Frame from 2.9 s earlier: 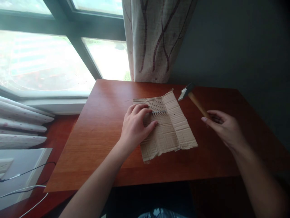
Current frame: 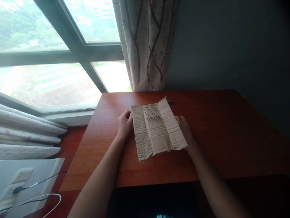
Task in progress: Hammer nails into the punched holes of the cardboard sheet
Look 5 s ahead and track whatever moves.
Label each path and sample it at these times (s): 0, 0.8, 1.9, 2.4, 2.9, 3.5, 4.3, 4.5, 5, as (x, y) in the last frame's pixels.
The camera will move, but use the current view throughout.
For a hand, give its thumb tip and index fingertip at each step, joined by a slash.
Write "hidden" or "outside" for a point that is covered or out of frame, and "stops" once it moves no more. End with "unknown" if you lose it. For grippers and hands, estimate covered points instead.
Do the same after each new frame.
wooden-handled hammer: (170, 102) (170, 102) (170, 102) (170, 102) (173, 121) (172, 116) stops
punched cardboard sheet with nails: (157, 128) (157, 128) (192, 102) stops
left hand: (133, 114)/(135, 116) (138, 109)/(135, 115) (183, 100)/(182, 99) (174, 100)/(174, 101) (151, 116)/(153, 116) (149, 110)/(151, 111) (150, 117)/(155, 114) stops
right hand: (173, 126)/(170, 124) (177, 102)/(177, 110) unknown

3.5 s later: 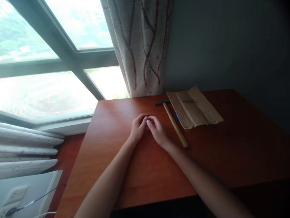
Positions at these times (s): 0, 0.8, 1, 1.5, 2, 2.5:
left hand: (148, 118)/(150, 118) (150, 125)/(155, 121) stops

